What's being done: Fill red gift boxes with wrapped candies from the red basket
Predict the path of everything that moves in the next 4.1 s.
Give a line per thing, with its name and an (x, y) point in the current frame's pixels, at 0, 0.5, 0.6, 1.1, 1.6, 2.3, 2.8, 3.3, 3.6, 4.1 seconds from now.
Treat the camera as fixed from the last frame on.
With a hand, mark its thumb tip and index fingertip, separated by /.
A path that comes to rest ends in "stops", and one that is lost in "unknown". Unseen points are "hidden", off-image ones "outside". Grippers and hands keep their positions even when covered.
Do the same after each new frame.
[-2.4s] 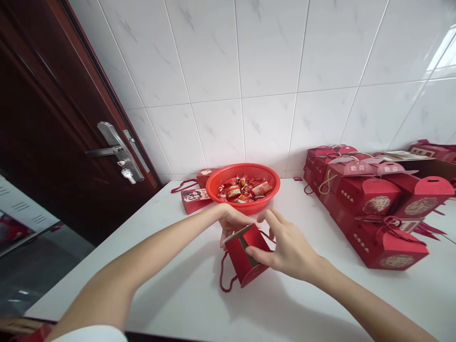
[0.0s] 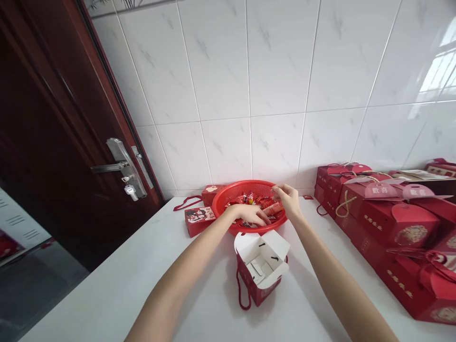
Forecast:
handful of red and white wrapped candies: (271, 208) (267, 202) (267, 204) (267, 201) (267, 203) (272, 194) stops
left hand: (262, 227)/(270, 226) (257, 231)/(266, 213) (258, 230)/(264, 216) (260, 224)/(263, 211) (258, 207)/(260, 204) (267, 201)/(268, 205) (255, 230)/(262, 223) (252, 198)/(261, 197) (253, 193)/(262, 192) (256, 226)/(256, 222)
right hand: (272, 184)/(273, 191) (270, 192)/(270, 195) (270, 193)/(270, 195) (270, 195)/(269, 197) (267, 196)/(267, 198) (267, 190)/(274, 195) (269, 193)/(272, 193) (269, 189)/(270, 193) stops

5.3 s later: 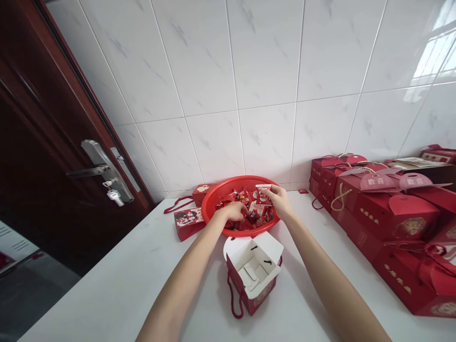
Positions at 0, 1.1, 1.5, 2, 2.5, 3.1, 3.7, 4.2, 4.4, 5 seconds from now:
handful of red and white wrapped candies: (263, 193) (263, 193) (263, 194) (263, 193) (263, 193) (253, 207) (249, 235) (249, 284) (249, 284) hidden
left hand: (241, 223)/(249, 216) (243, 230)/(248, 218) (242, 228)/(248, 223) (250, 213)/(248, 209) unknown
right hand: (259, 186)/(261, 191) (259, 188)/(261, 192) (259, 188)/(259, 191) (260, 187)/(259, 191) (260, 188)/(260, 191) (249, 209)/(251, 212) (244, 240)/(261, 238) (261, 243)/(267, 241) (269, 253)/(277, 248) (270, 256)/(269, 263)

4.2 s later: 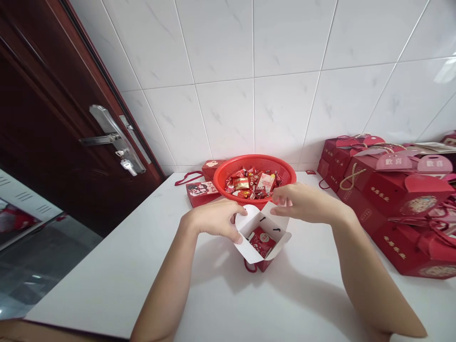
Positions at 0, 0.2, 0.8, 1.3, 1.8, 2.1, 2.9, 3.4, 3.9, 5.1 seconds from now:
red gift box with rope handles: (261, 239) (262, 239) (264, 243) (265, 245) (270, 244) (272, 245) (279, 241) (282, 238) (289, 235) (435, 200)
left hand: (241, 242)/(246, 219) (246, 247)/(245, 224) (256, 237)/(256, 212) (271, 220)/(256, 233) (271, 239)/(267, 229) (273, 240)/(272, 229) (272, 197)/(276, 183) (265, 253)/(252, 247) (268, 224)/(261, 232) (267, 190)/(265, 184)
right hand: (274, 211)/(279, 209) (279, 220)/(288, 216) (284, 220)/(281, 226) (278, 238)/(287, 226) (282, 229)/(292, 230) (292, 211)/(299, 217) (287, 203)/(286, 208) (280, 218)/(285, 219) (286, 218)/(281, 217) outside

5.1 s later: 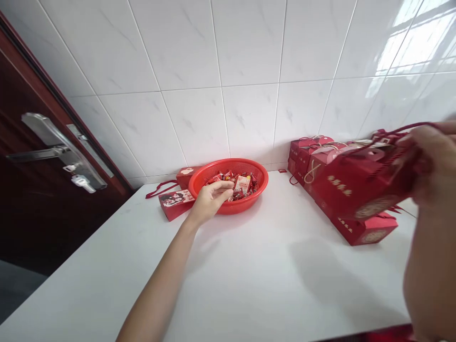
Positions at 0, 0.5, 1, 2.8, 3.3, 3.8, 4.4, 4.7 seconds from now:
red gift box with cartoon wedding couple: (177, 203) (177, 203) (177, 203) (181, 203) (185, 171) (234, 219) (237, 229) (238, 235)
left hand: (238, 192)/(238, 187) (235, 197)/(235, 198) (235, 198)/(235, 200) (188, 200)/(182, 189) (190, 182)/(161, 153) (217, 217)/(243, 194) (226, 201)/(222, 208) (228, 211)/(223, 217)

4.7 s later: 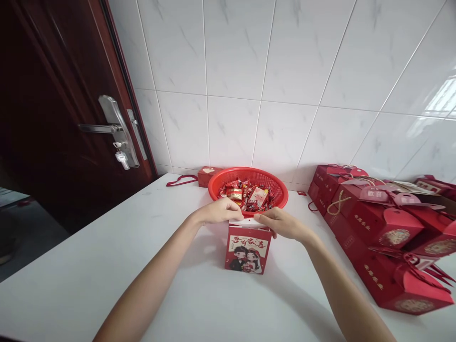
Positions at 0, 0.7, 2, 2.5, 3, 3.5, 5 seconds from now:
red plastic basket of candies: (248, 192) (248, 192) (253, 188) (257, 184) (257, 180) (251, 181) (246, 189)
handful of red wrapped candies: hidden (259, 194) (269, 184) (269, 188) (273, 189) (258, 190) (268, 188)
left hand: (245, 218)/(238, 224) (250, 214)/(251, 212) (252, 216)/(252, 208) (250, 199)/(257, 195) (255, 190)/(253, 188) (250, 184)/(255, 184) (244, 213)/(246, 204)
right hand: (253, 215)/(272, 227) (273, 194)/(271, 199) (267, 186)/(267, 190) (269, 187)/(272, 186) (269, 188)/(269, 182) (253, 193)/(252, 189) (271, 182)/(265, 180)

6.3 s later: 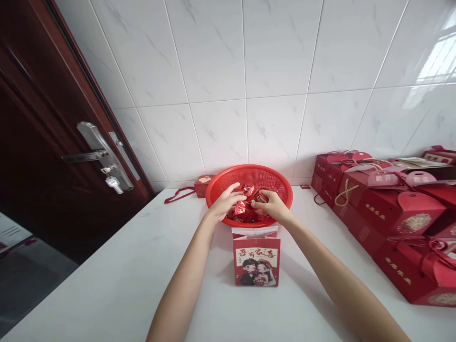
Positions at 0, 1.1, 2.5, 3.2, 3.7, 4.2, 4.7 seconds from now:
handful of red wrapped candies: (259, 199) (259, 200) (267, 218) hidden hidden hidden hidden
left hand: (248, 197)/(243, 184) (249, 189)/(253, 188) (250, 247)/(258, 230) (250, 246)/(259, 230) (237, 217)/(239, 212) (235, 222)/(237, 218) (247, 194)/(249, 189)
right hand: (250, 203)/(255, 201) (251, 204)/(254, 203) (259, 228)/(258, 220) (247, 223)/(253, 225) (269, 190)/(274, 198) (271, 193)/(274, 200) (268, 191)/(270, 195)

